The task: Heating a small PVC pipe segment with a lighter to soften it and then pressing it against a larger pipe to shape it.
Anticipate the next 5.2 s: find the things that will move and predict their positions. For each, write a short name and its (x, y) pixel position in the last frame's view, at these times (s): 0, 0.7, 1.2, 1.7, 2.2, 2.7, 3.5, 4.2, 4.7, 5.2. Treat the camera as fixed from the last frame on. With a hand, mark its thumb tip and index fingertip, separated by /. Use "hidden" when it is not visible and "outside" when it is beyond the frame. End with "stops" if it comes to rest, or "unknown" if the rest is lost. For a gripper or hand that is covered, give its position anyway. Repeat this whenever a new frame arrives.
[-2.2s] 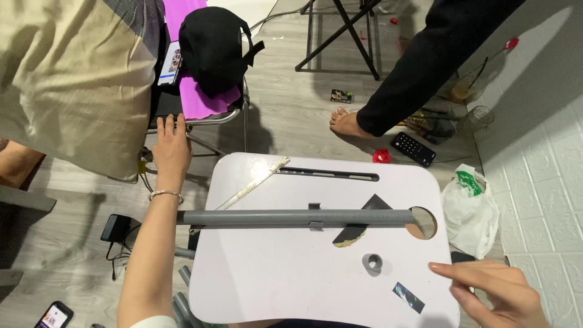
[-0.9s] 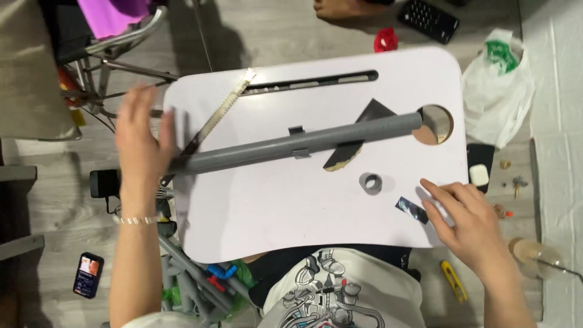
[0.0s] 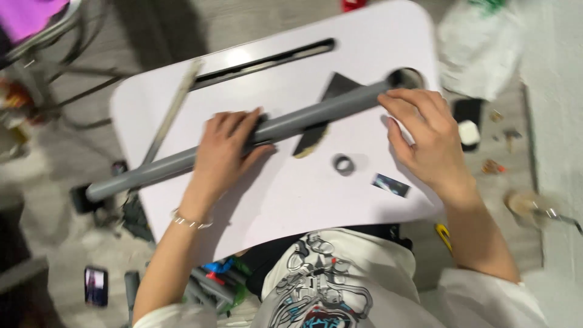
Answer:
long gray PVC pipe: (244, 138) (235, 129) (242, 130) (247, 137) (227, 133) (218, 123) (231, 144) (198, 160) (200, 162) (203, 164)
green lighter: hidden hidden (468, 196) (325, 119) (299, 113) (309, 122) (310, 89) (332, 58) stops
left hand: (271, 151)/(261, 111) (268, 149)/(255, 115) (259, 139)/(251, 112) (264, 144)/(265, 134) (246, 142)/(244, 142) (227, 147)/(227, 148) (242, 165)/(234, 157) (200, 146)/(200, 133) unknown
right hand: (388, 115)/(375, 97) (397, 218)/(408, 198) (458, 201)/(458, 192) (313, 128)/(303, 95) (289, 128)/(287, 105) (295, 147)/(306, 145) (298, 96)/(298, 93) outside outside outside

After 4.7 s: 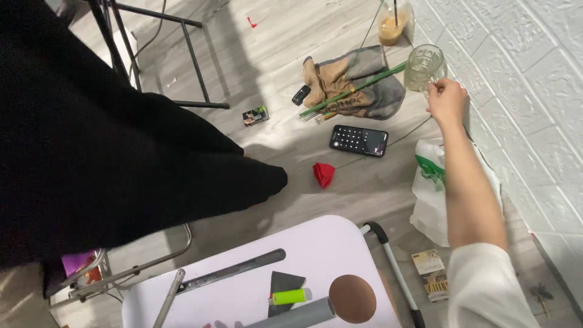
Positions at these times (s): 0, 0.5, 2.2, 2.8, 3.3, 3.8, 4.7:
clear glass mug: (424, 68) (415, 94) (398, 101) stops
brown and gray cloth: (354, 84) (354, 84) (332, 101) (314, 126) stops
right hand: (432, 87)/(435, 87) (430, 109)/(439, 108) (320, 126)/(316, 102) (326, 304)/(312, 278) outside outside outside

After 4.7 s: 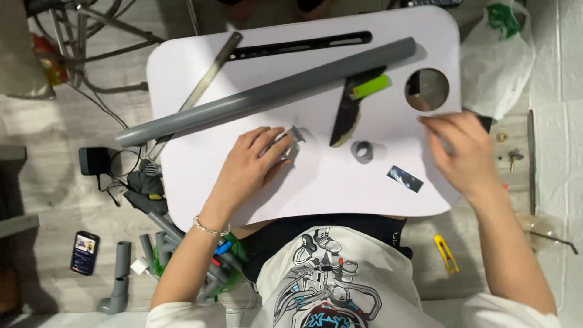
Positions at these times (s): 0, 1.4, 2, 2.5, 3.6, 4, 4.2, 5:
small curved gray PVC strip: (293, 140) (261, 130) (266, 130) (267, 129) (256, 141) (257, 147) (254, 147) (262, 141)
green lighter: (370, 87) (282, 164) (287, 169) (289, 169) (311, 173) (306, 179) (302, 178) (293, 182)
left hand: (285, 156)/(288, 134) (244, 155)/(250, 150) (242, 159)/(254, 153) (246, 159)/(258, 151) (241, 162)/(250, 153) (243, 171)/(251, 161) (241, 169)/(249, 162) (244, 168)/(255, 164)
right hand: (429, 134)/(420, 119) (278, 157)/(277, 148) (276, 161)/(284, 148) (279, 162)/(282, 152) (303, 171)/(288, 152) (298, 177)/(281, 159) (298, 179)/(279, 163) (282, 175)/(281, 166)

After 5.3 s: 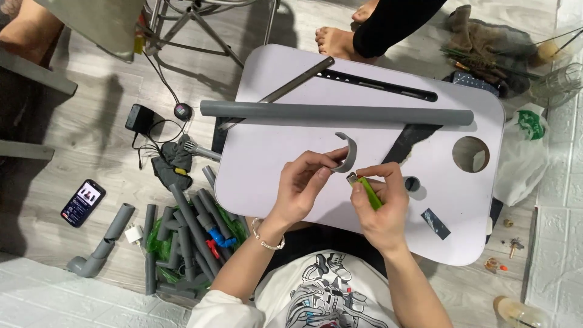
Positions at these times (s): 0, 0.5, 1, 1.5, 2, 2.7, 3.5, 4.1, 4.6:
small curved gray PVC strip: (350, 152) (360, 149) (373, 153) (370, 153) stops
green lighter: (365, 191) (370, 196) (379, 200) (373, 200) (378, 206) (377, 203) (384, 199) (382, 202) (376, 202)
left hand: (328, 169)/(336, 168) (331, 169)/(340, 170) (340, 172)/(348, 173) (342, 179)/(347, 174) (341, 181)/(347, 176) (340, 182)/(345, 176) (331, 173)/(346, 178) (332, 177)/(346, 176) (331, 180)/(345, 177)
right hand: (357, 183)/(359, 175) (362, 186)/(363, 180) (371, 188)/(377, 182) (363, 197)/(376, 185) (367, 200)/(380, 189) (366, 201)/(378, 191) (377, 190)/(381, 186) (371, 197)/(381, 187) (366, 200)/(376, 189)

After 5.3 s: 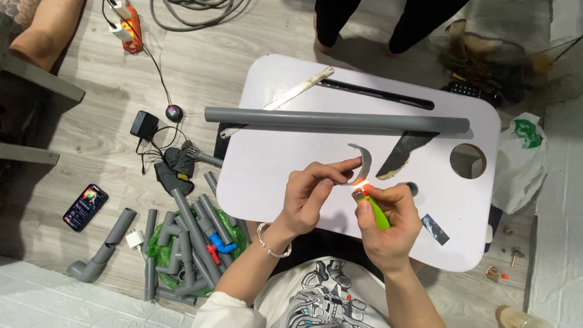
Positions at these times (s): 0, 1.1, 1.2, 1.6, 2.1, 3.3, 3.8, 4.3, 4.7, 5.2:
long gray PVC pipe: (337, 120) (337, 120) (337, 120) (337, 120) (337, 120) (337, 120) (337, 120) (328, 126) (274, 145) (278, 156)
small curved gray PVC strip: (365, 162) (364, 171) (364, 169) (364, 168) (368, 171) (367, 170) (310, 156) (299, 161) (297, 169) (303, 176)
green lighter: (373, 210) (386, 206) (384, 208) (374, 217) (381, 214) (380, 218) (415, 167) (415, 175) (415, 181) (415, 181)
left hand: (331, 186)/(344, 182) (325, 184)/(340, 190) (326, 183)/(341, 189) (327, 181)/(343, 187) (329, 185)/(344, 191) (329, 184)/(344, 191) (308, 171)/(309, 169) (303, 178)/(295, 160) (300, 181)/(291, 172) (296, 181)/(294, 169)
right hand: (362, 206)/(372, 195) (376, 194)/(383, 189) (373, 197)/(381, 191) (364, 204)/(370, 200) (370, 201)/(378, 196) (368, 205)/(376, 199) (414, 173)/(412, 160) (366, 140)/(359, 118) (328, 170)/(323, 148) (316, 189)/(313, 169)

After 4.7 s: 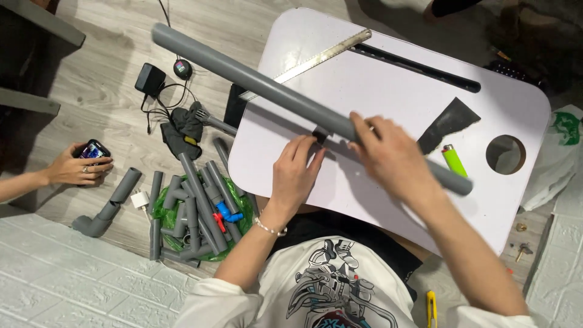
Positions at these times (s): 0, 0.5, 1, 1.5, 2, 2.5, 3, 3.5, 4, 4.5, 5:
long gray PVC pipe: (314, 111) (312, 122) (315, 106) (318, 126) (322, 116) (326, 115) (330, 123) (335, 121) (334, 129) (338, 133) (334, 125)
left hand: (324, 150)/(315, 138) (320, 149)/(318, 135) (317, 118)/(320, 93) (314, 149)/(317, 121) (321, 127)/(323, 102) (319, 121)/(322, 97) (317, 129)/(320, 105) (318, 125)/(320, 99) (319, 135)/(316, 113) (322, 151)/(315, 121) (322, 132)/(317, 98)
right hand: (357, 141)/(355, 115) (339, 160)/(339, 137) (337, 151)/(350, 122) (329, 177)/(341, 146) (329, 159)/(349, 124) (328, 155)/(352, 118) (323, 164)/(354, 125) (325, 158)/(358, 118) (323, 166)/(351, 126) (343, 134)/(359, 105) (337, 130)/(363, 96)

